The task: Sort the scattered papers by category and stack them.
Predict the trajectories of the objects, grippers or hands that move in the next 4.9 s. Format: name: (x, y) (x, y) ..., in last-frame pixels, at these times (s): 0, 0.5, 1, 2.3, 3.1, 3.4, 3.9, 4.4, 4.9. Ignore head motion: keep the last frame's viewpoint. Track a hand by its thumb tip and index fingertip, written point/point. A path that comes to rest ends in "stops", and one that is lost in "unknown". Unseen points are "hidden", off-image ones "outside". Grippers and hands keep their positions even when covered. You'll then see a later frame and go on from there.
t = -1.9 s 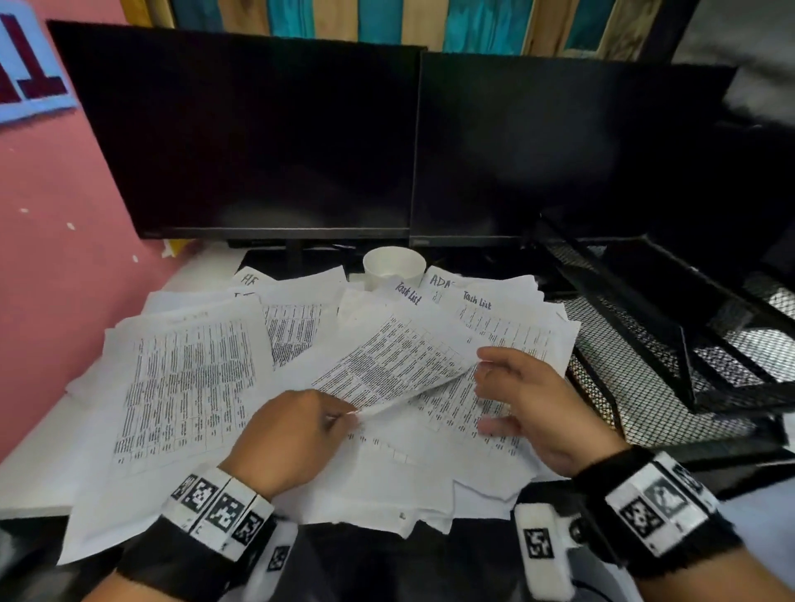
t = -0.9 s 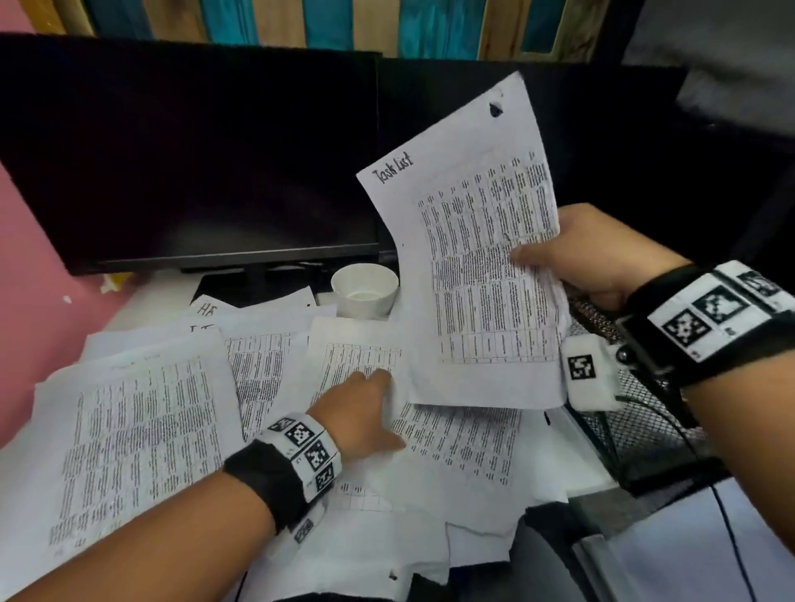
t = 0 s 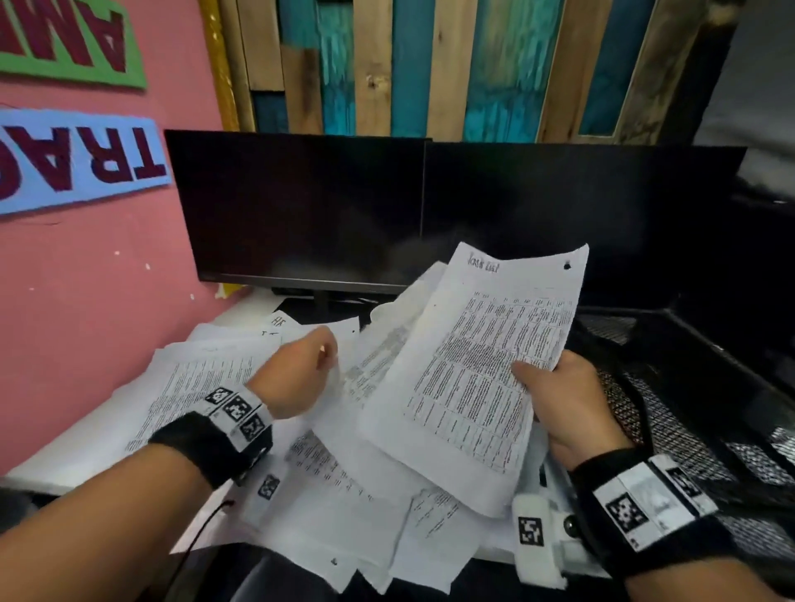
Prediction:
Task List sheet / first paper stack: (478, 372) (475, 401) (470, 407) (445, 389) (445, 374) (466, 395) (463, 408) (451, 410) (448, 412)
Task List sheet with folded corner: (379, 366) (383, 239) (371, 312) (439, 383) hidden hidden hidden hidden hidden
Task List sheet with orange heading: (180, 391) (180, 391) (180, 391) (198, 382) (438, 364) (462, 396) (459, 409) (447, 411) (444, 413)
printed table sheet: hidden hidden hidden (313, 430) (313, 430) (313, 430) (330, 435) (304, 433) (300, 421)
left hand: (326, 354)/(332, 361) (265, 251)/(272, 250) (289, 313)/(307, 303) (229, 384)/(219, 403) (441, 420)/(465, 411) (319, 394)/(316, 396) (294, 428)/(294, 411) (263, 394)/(262, 405) (264, 414)/(255, 401)
right hand: (515, 366)/(512, 342) (522, 394)/(505, 364) (501, 381)/(495, 355) (488, 393)/(474, 359) (468, 391)/(455, 357) (511, 407)/(496, 375) (508, 419)/(497, 392) (499, 420)/(483, 391) (489, 421)/(478, 386)

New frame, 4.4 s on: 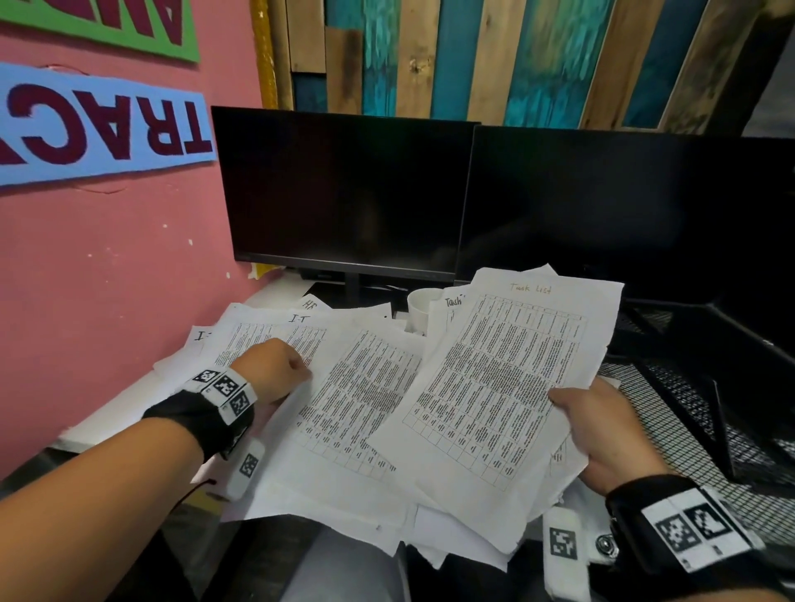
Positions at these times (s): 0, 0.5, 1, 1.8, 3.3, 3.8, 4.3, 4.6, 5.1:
Task List sheet / first paper stack: (501, 391) (489, 397) (500, 393) (487, 382) (502, 379) (490, 362) (508, 270) (494, 332) (474, 334)
printed table sheet: (348, 410) (346, 397) (340, 282) (482, 380) hidden hidden hidden hidden hidden
H.R sheet: hidden hidden (349, 435) hidden (349, 259) (466, 350) (490, 266) (470, 332) (455, 335)
left hand: (307, 370)/(306, 381) (310, 389)/(301, 376) (273, 257)/(283, 271) (397, 349)/(386, 346) (289, 239)/(298, 247) (408, 327)/(391, 308) (403, 283)/(417, 261) (412, 295)/(400, 257) (386, 252)/(395, 237)
right hand: (551, 402)/(535, 374) (540, 404)/(527, 369) (546, 398)/(539, 362) (533, 395)/(522, 362) (531, 390)/(515, 356) (544, 329)/(522, 323) (537, 314)/(541, 277) (547, 311)/(559, 280) (537, 335)/(555, 302)

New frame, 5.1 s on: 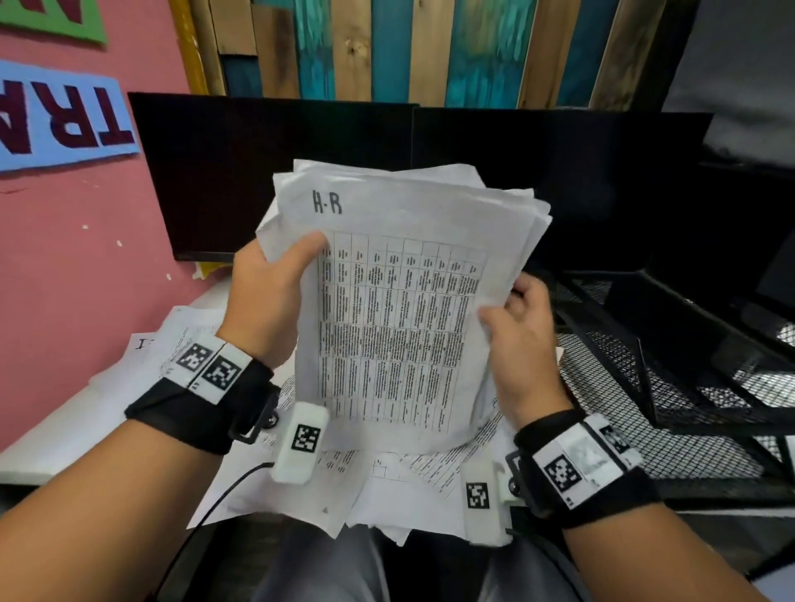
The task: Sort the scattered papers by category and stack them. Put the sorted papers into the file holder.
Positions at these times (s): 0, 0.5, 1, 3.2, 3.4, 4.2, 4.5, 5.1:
Task List sheet / first paper stack: (397, 310) (384, 271) (399, 299) (670, 333) stops
H.R sheet: (397, 317) (384, 277) (399, 299) hidden hidden hidden hidden hidden
printed sheet / second paper stack: hidden hidden hidden (453, 416) (453, 416) (456, 403) (472, 373) (507, 326)
left hand: (322, 238)/(332, 223) (337, 287)/(341, 261) (354, 332)/(354, 325) unknown
right hand: (481, 310)/(495, 277) (473, 330)/(454, 301) (445, 362)/(450, 335) unknown

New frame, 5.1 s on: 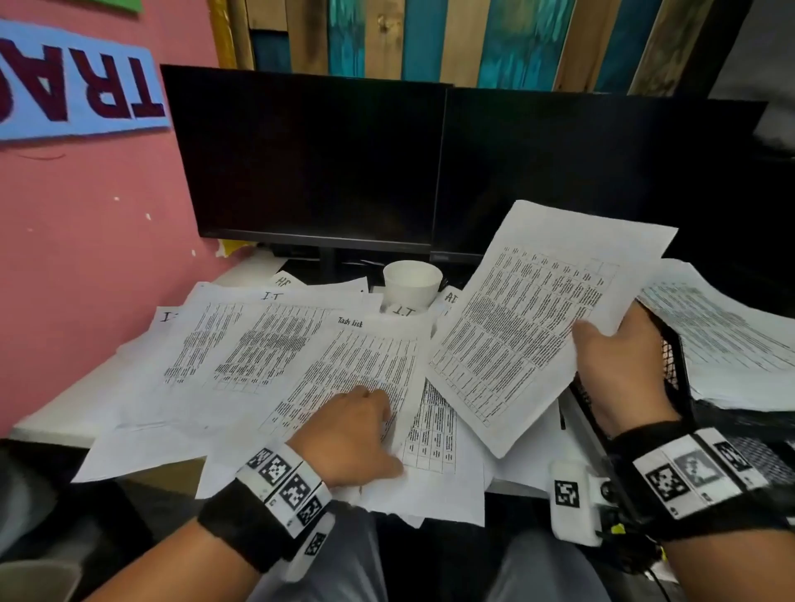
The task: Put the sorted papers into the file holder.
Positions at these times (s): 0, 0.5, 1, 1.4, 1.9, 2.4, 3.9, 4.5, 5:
printed sheet / second paper stack: (534, 317) (480, 353) (448, 323) (425, 316) (331, 314) (318, 326) (336, 334) (373, 356) (341, 338)
Task List sheet with black heading: (342, 379) (357, 302) (441, 317) (424, 310) (334, 315) (321, 326) (337, 328) hidden hidden
I.T sheet: (435, 434) (435, 434) (435, 434) (435, 434) (435, 434) (419, 402) (468, 282) (376, 356) (346, 339)
left hand: (396, 462)/(388, 424) (319, 313)/(343, 302) (480, 411)/(500, 378) (354, 325)/(351, 302) (259, 330)/(278, 330) (246, 346)/(267, 340) (288, 346)/(310, 341) (321, 359)/(331, 360) (285, 352)/(299, 348)
right hand: (577, 321)/(580, 297) (548, 353)/(534, 321) (469, 350)/(463, 320) (487, 339)/(473, 305) (471, 358)/(477, 348) (421, 410)/(454, 339) (534, 305)/(522, 293) (489, 339)/(491, 328) (533, 364)/(529, 353)

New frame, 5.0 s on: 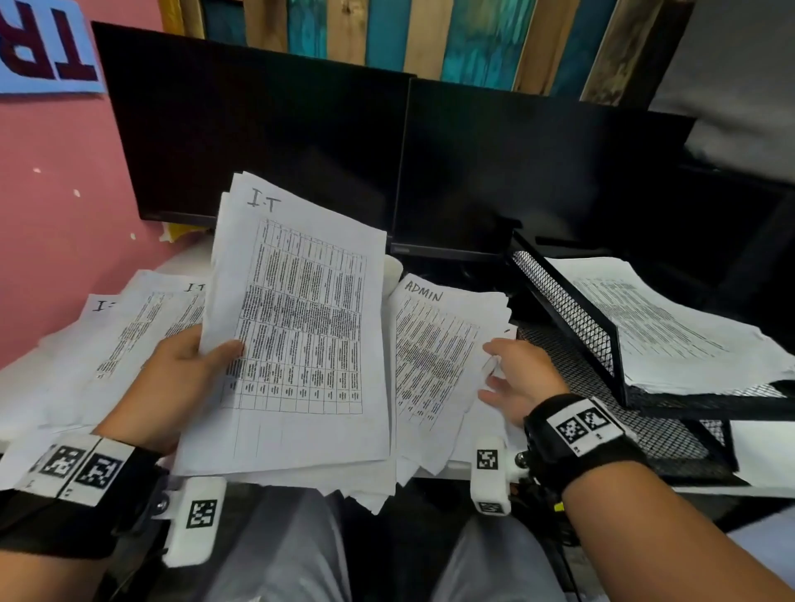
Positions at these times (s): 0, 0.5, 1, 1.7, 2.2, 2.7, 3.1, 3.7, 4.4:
printed sheet / second paper stack: (298, 329) (290, 329) (289, 324) (286, 327) (337, 328) (279, 339) (254, 331) (267, 324) (285, 310)
ADMIN sheet: (437, 360) (433, 363) (443, 357) (471, 292) (356, 328) (285, 338) (256, 330) (269, 323) (291, 309)
Admin sheet: hidden hidden hidden hidden hidden (384, 386) (367, 369) (446, 297) (438, 299)
left hand: (236, 343)/(252, 339) (229, 338)/(244, 336) (225, 337)/(240, 333) (227, 335)/(242, 329) (251, 327)/(267, 323) (216, 348)/(226, 334) (191, 347)/(199, 328) (208, 332)/(223, 317) (220, 302)/(242, 302)
right hand: (488, 354)/(484, 344) (459, 365)/(459, 356) (474, 344)/(480, 337) (543, 264)/(524, 236) (417, 306)/(422, 326) (407, 332)/(418, 340) (384, 372)/(395, 356) (516, 279)/(506, 279) (510, 259)/(494, 254)

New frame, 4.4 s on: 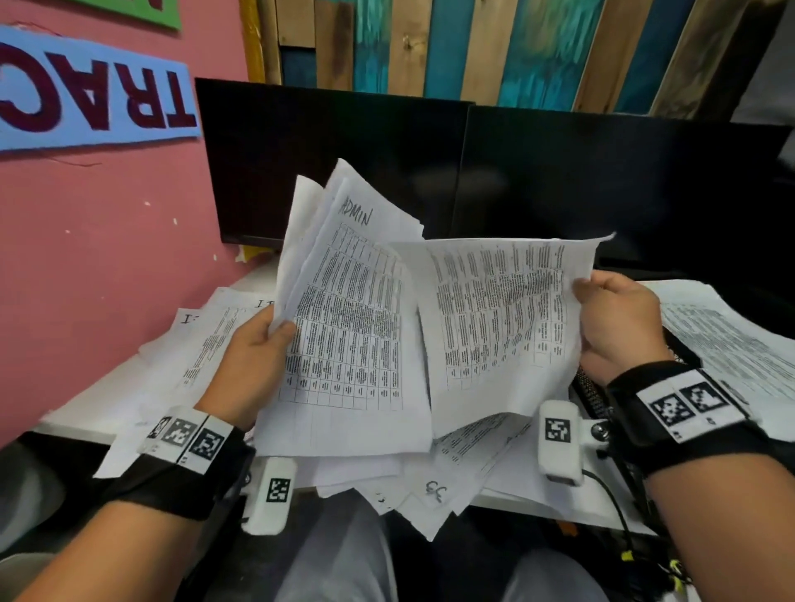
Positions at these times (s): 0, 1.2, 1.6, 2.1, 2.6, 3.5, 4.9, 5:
printed sheet / second paper stack: (348, 329) (446, 238) (427, 302) (388, 227) (545, 227) (755, 346) (623, 298) (623, 298)
Admin sheet: (497, 323) (446, 250) (427, 302) (388, 227) (544, 227) (753, 346) hidden hidden
I.T sheet: hidden hidden hidden hidden (414, 351) (414, 351) (381, 370) (379, 395)
left hand: (291, 320)/(310, 321) (372, 288)/(381, 281) (379, 289)/(380, 273) (376, 288)/(383, 284) (415, 404)/(413, 392) (363, 412)/(379, 411) (285, 378)/(293, 374) (277, 384)/(287, 378)
right hand: (575, 284)/(557, 278) (510, 275)/(507, 280) (477, 331)/(489, 295) (448, 352)/(453, 343) (602, 311)/(594, 304) outside (371, 394)/(373, 370) (395, 377)/(394, 386)

